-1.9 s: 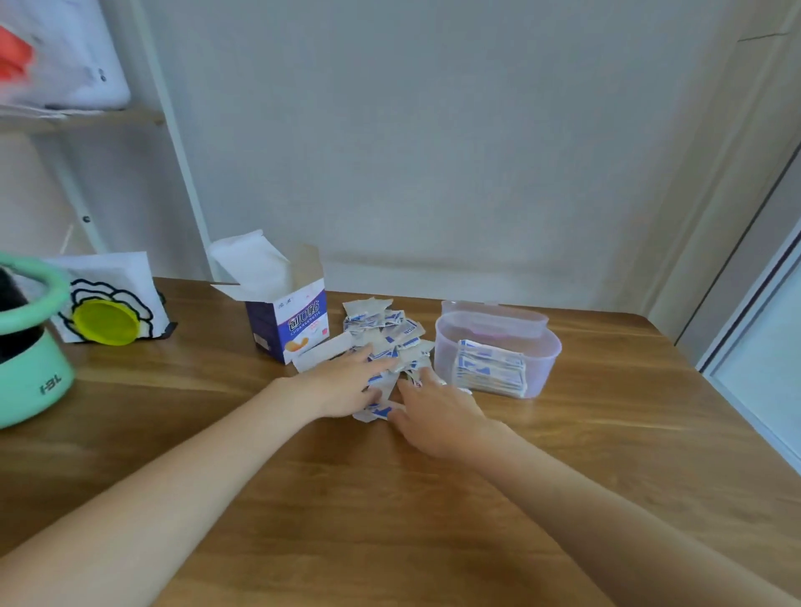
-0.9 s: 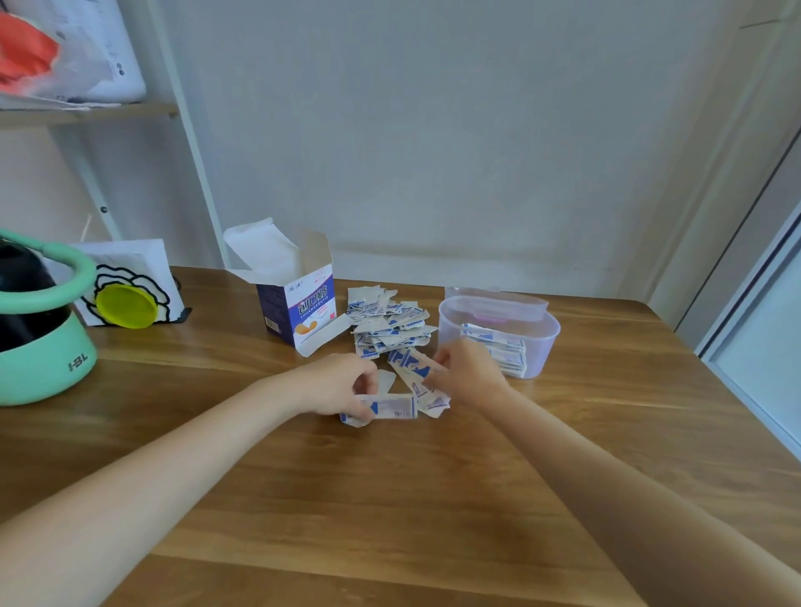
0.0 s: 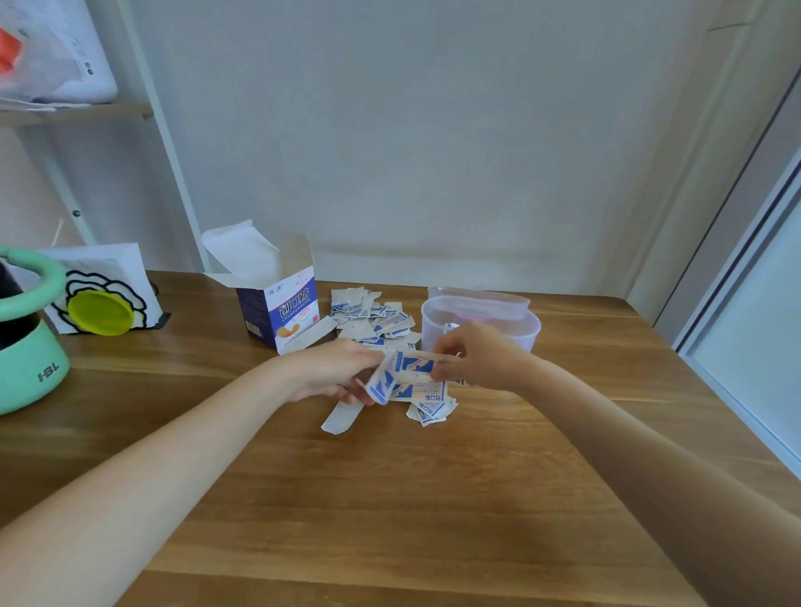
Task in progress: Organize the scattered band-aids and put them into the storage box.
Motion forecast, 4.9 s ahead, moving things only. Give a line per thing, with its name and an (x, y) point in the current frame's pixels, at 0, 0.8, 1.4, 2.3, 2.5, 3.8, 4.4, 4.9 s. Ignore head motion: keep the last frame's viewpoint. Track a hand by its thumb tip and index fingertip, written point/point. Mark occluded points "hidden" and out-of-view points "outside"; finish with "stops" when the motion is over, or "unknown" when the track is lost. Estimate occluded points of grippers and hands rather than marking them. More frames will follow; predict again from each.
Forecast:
small stack of wrapped band-aids: (400, 372) (413, 401) (408, 386) (409, 372) (402, 378) (417, 361) (426, 384) (425, 387)
left hand: (387, 358)/(394, 372) (403, 403)/(407, 381) (395, 379)/(406, 373) (398, 383)/(382, 392) (391, 388)/(393, 381) (404, 371)/(389, 321) (414, 393)/(419, 377) (404, 375)/(423, 356)
right hand: (429, 371)/(432, 373) (431, 403)/(419, 389) (422, 374)/(423, 377) (434, 362)/(435, 360) (414, 377)/(410, 361) (444, 352)/(427, 334) (443, 385)/(446, 381) (459, 388)/(445, 384)

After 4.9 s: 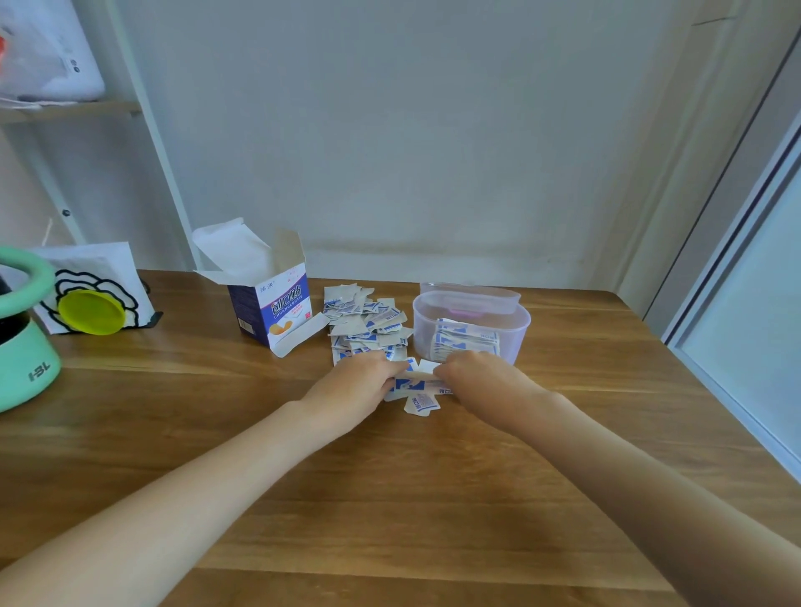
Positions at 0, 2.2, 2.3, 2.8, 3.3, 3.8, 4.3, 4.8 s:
small stack of wrapped band-aids: (417, 382) (471, 335) (471, 335) hidden hidden hidden hidden hidden
small stack of wrapped band-aids: hidden hidden hidden (401, 392) (392, 359) (406, 353) (409, 331) (403, 348)
white wrapped band-aid: (334, 416) (334, 416) (334, 416) (323, 419) (362, 356) (361, 352) (363, 348) hidden
left hand: (396, 370)/(415, 351) (455, 298)/(447, 301) (433, 274)/(431, 283) (333, 420)/(357, 397) (365, 368)/(356, 359) (371, 356)/(369, 357) (396, 360)/(376, 351) (398, 348)/(396, 335)
right hand: (451, 382)/(437, 379) (472, 292)/(484, 304) (456, 280)/(459, 286) (413, 397)/(409, 380) (395, 384)/(409, 382) (402, 353)/(400, 354) (414, 330)/(428, 320) (410, 342)/(409, 333)

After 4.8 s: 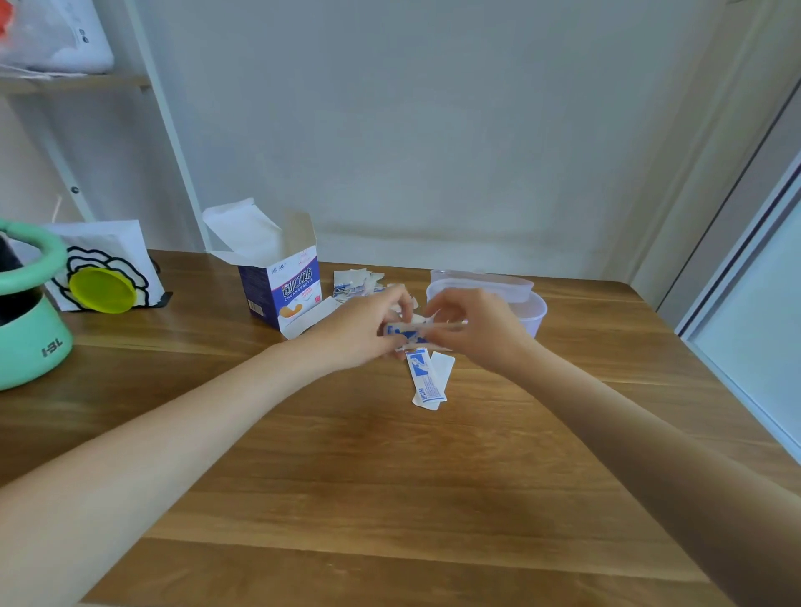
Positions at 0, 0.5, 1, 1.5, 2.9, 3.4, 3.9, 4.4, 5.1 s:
small stack of wrapped band-aids: (416, 333) (463, 384) (416, 378) (452, 367) (409, 365) (442, 379) (440, 317) (482, 306) (481, 321)
white wrapped band-aid: (438, 377) (433, 402) (447, 407) (449, 404) hidden hidden hidden hidden hidden
left hand: (411, 333)/(410, 320) (424, 379)/(434, 366) (418, 392)/(418, 370) (434, 389)/(434, 378) (414, 378)/(412, 342) (429, 380)/(429, 376) (407, 307)/(412, 296) (446, 286)/(453, 281) (467, 296)/(456, 298)
right hand: (423, 327)/(422, 318) (452, 370)/(451, 379) (431, 372)/(423, 371) (464, 360)/(464, 364) (436, 365)/(417, 343) (462, 382)/(460, 373) (467, 316)/(462, 313) (510, 298)/(505, 297) (496, 307)/(503, 313)

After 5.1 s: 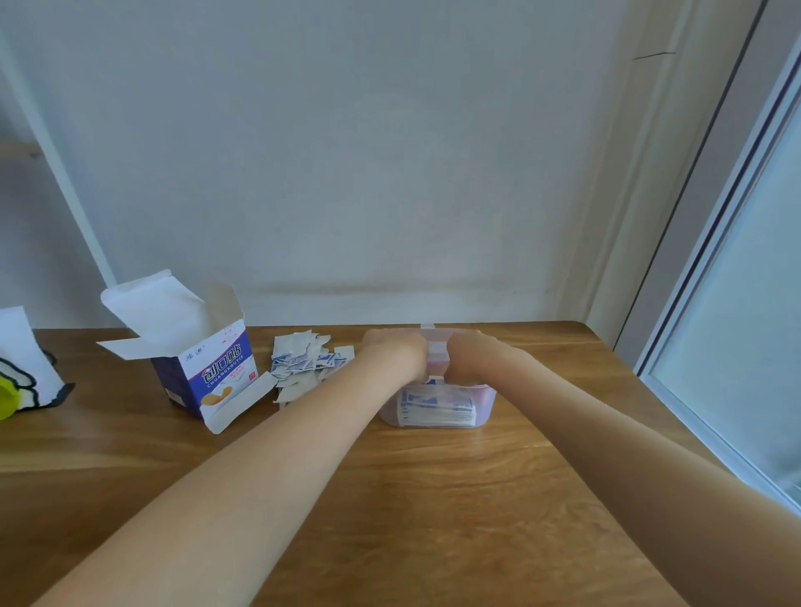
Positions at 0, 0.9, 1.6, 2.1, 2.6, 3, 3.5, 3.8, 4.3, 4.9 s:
small stack of wrapped band-aids: hidden hidden (293, 383) (357, 414) (373, 455) (354, 456) (355, 416) (350, 411) (415, 426) (430, 461)
white wrapped band-aid: hidden hidden hidden (378, 484) (378, 484) (378, 484) (378, 484) (378, 484) (393, 475) (384, 481)
white wrapped band-aid: hidden hidden hidden (399, 514) (399, 514) (399, 514) (399, 514) (399, 514) (413, 515) (368, 503)
left hand: (418, 360)/(408, 362) (296, 453)/(315, 416) (264, 462)/(294, 428) (332, 480)/(341, 439) (347, 409)/(329, 404) (301, 415)/(311, 406) (282, 423)/(284, 422) (338, 426)/(331, 396) (401, 507)/(394, 447) (375, 470)/(363, 470)
right hand: (451, 369)/(459, 376) (281, 380)/(273, 349) (305, 421)/(292, 417) (388, 410)/(376, 397) (397, 449)/(385, 451) (383, 440)/(382, 451) (348, 391)/(340, 403) (362, 401)/(357, 396) (406, 412)/(400, 391) (399, 455)/(389, 461)

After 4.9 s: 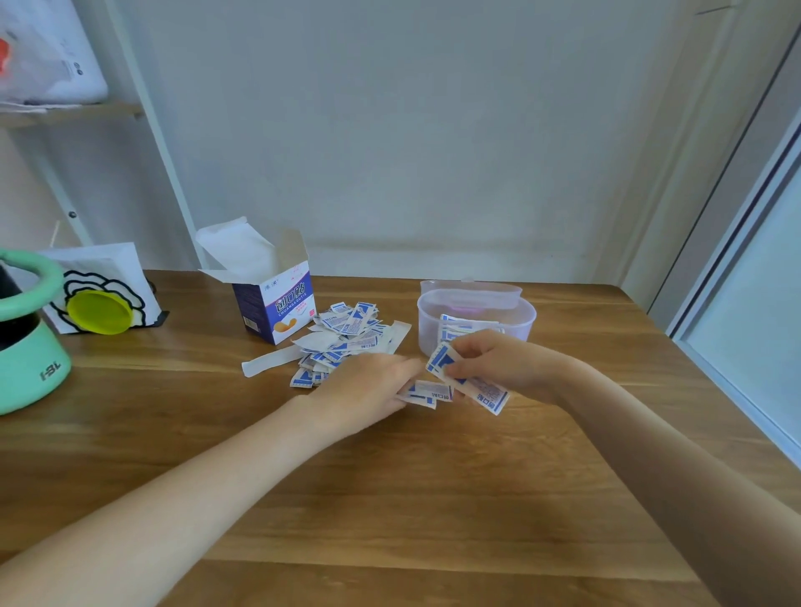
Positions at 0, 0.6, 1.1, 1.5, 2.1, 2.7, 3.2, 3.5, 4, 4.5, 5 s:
small stack of wrapped band-aids: (467, 378) (431, 389) (408, 346) (403, 383) (424, 384) (470, 314) (473, 329) stops
white wrapped band-aid: (428, 390) (390, 374) hidden hidden hidden hidden hidden hidden hidden hidden hidden
white wrapped band-aid: (417, 399) (406, 408) (377, 339) hidden hidden hidden hidden hidden hidden hidden hidden
left hand: (420, 385)/(410, 381) (409, 385)/(412, 360) (381, 330)/(380, 323) (409, 384)/(401, 360) (397, 378)/(407, 365) (434, 290)/(443, 285) (458, 289)/(443, 312) (465, 286)/(456, 318) (434, 248)/(423, 276) (344, 382)/(348, 348) (358, 393)/(361, 353)
right hand: (441, 371)/(432, 376) (410, 377)/(405, 379) (400, 334)/(387, 333) (419, 377)/(392, 350) (457, 378)/(427, 365) (502, 303)/(499, 297) (510, 309)/(510, 308) (496, 318)/(505, 331) (460, 264)/(463, 282) (368, 374)/(354, 363) (379, 394)/(383, 372)

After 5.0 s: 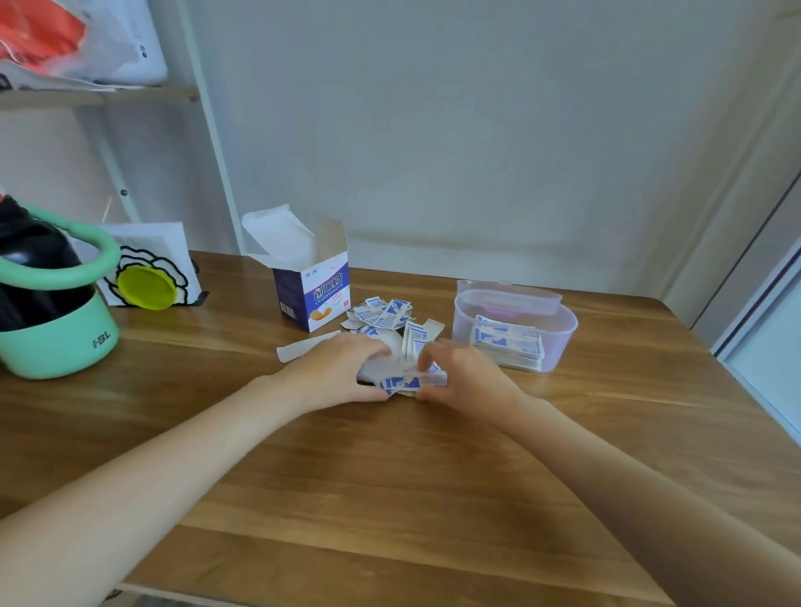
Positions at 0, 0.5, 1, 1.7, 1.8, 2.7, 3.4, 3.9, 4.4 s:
fanned bunch of wrapped band-aids: (379, 363) (372, 354) (372, 322) (386, 364) (385, 355) (361, 337) (448, 323) (492, 351) (445, 378)
bunch of blue-and-white band-aids: (423, 367) (409, 381) (437, 351) (454, 372) (455, 366) (444, 366) (475, 389) stops
left hand: (392, 387)/(396, 347) (373, 363)/(368, 363) (377, 319)/(381, 313) (393, 368)/(391, 342) (395, 361)/(391, 351) (380, 338)/(366, 334) (439, 315)/(435, 353) (438, 360)/(429, 342) (407, 427)/(378, 404)
right hand: (413, 390)/(417, 368) (406, 393)/(404, 374) (443, 345)/(438, 337) (475, 361)/(480, 370) (468, 344)/(476, 356) (432, 339)/(431, 346) (449, 314)/(452, 307) (484, 347)/(496, 357) (450, 380)/(461, 388)

